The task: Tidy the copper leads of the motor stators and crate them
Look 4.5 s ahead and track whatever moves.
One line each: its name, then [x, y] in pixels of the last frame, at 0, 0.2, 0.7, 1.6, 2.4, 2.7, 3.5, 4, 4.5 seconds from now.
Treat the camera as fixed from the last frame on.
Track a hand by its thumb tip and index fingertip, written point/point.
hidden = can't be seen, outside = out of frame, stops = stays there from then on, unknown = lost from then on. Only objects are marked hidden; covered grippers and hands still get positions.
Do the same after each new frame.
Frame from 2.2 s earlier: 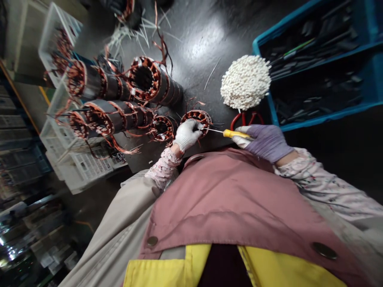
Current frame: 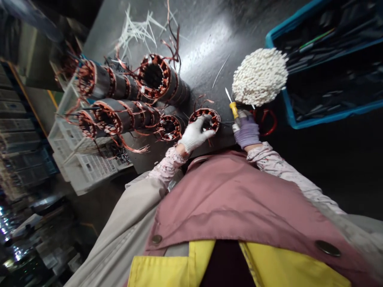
copper-wound motor stator: [205, 124] [205, 123] [206, 123] [204, 123] [213, 120] [212, 121] [207, 122] stops
left hand: [209, 131]/[209, 119] [204, 121]/[204, 118] [203, 124]/[203, 116] [219, 132]/[219, 125] [164, 142]/[160, 140] [182, 157]/[189, 152] [208, 127]/[206, 130] [204, 127]/[202, 113] [205, 117]/[207, 115]
right hand: [232, 124]/[234, 112] [234, 129]/[231, 117] [222, 125]/[216, 121] [201, 112]/[195, 109] [212, 133]/[215, 127] [215, 135]/[215, 126] [210, 130]/[208, 129] [210, 117]/[206, 116] [213, 121]/[210, 118]

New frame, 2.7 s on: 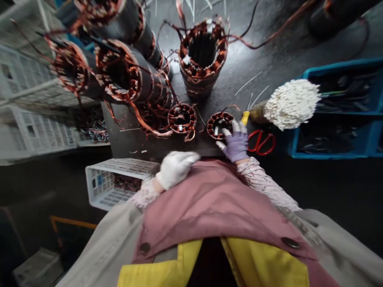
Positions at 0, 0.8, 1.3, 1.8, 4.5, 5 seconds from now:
copper-wound motor stator: [220, 127] [223, 126] [222, 127] [221, 128] [216, 138] [211, 137]
left hand: [189, 154]/[195, 151] [219, 132]/[214, 134] [214, 130]/[215, 116] [219, 121]/[218, 119] [220, 149]/[216, 150] [222, 151]/[223, 150]
right hand: [218, 141]/[221, 133] [217, 135]/[214, 133] [220, 122]/[215, 120] [222, 127]/[218, 123] [216, 133]/[212, 128] [205, 123]/[203, 119]

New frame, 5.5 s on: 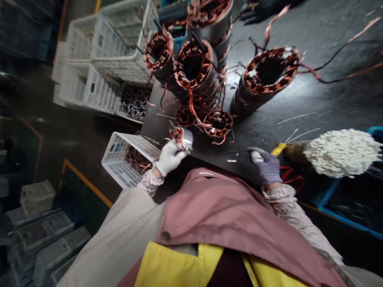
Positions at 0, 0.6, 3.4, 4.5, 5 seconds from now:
copper-wound motor stator: [183, 140] [181, 114] [185, 110] stops
copper-wound motor stator: [218, 124] [218, 123] [252, 137] [246, 141] [244, 141]
left hand: [188, 150]/[190, 149] [186, 128]/[187, 126] [249, 154]/[249, 145] [241, 157]/[239, 147] [239, 156]/[237, 147]
right hand: [253, 153]/[245, 148] [219, 134]/[214, 130] outside/[378, 215] [260, 171]/[254, 171] [252, 166]/[248, 163]

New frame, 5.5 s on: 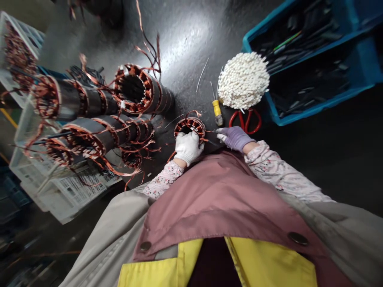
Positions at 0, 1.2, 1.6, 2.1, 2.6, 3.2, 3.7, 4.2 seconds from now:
left hand: [202, 142]/[195, 135] [188, 130]/[192, 124] [191, 128]/[194, 124] [193, 131]/[196, 124] [171, 122]/[177, 111] [189, 133]/[186, 132] [184, 140]/[188, 131] [187, 143]/[189, 137]

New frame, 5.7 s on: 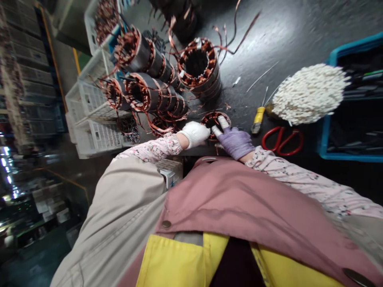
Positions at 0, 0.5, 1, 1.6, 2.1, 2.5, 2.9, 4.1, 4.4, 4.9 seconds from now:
left hand: [204, 139]/[205, 136] [202, 138]/[199, 137] [196, 142]/[195, 140] [206, 122]/[210, 115] [206, 123]/[211, 116] [221, 136]/[224, 131] [224, 138]/[224, 132] [216, 128]/[218, 118] [217, 120]/[219, 118] [208, 120]/[208, 112]
right hand: [214, 141]/[213, 127] [214, 132]/[219, 120] [224, 139]/[217, 129] [204, 134]/[207, 135] [242, 108]/[239, 117] [256, 123]/[255, 119] [236, 99]/[235, 97] [222, 122]/[221, 120] [226, 131]/[223, 124] [222, 134]/[219, 128]

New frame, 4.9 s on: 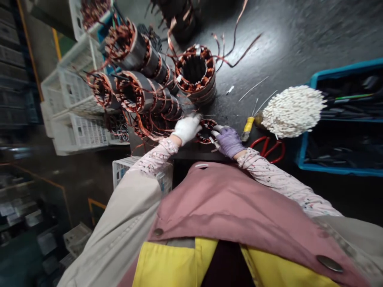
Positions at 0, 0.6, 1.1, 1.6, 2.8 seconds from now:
copper-wound motor stator: [206, 132] [205, 131] [207, 132] [206, 133] [207, 140]
left hand: [201, 125]/[201, 117] [210, 132]/[211, 128] [209, 134]/[208, 129] [210, 145]/[210, 137] [209, 152]/[212, 150]
right hand: [214, 139]/[210, 132] [212, 139]/[208, 132] [215, 141]/[210, 133] [213, 140]/[210, 134] [223, 125]/[220, 119]

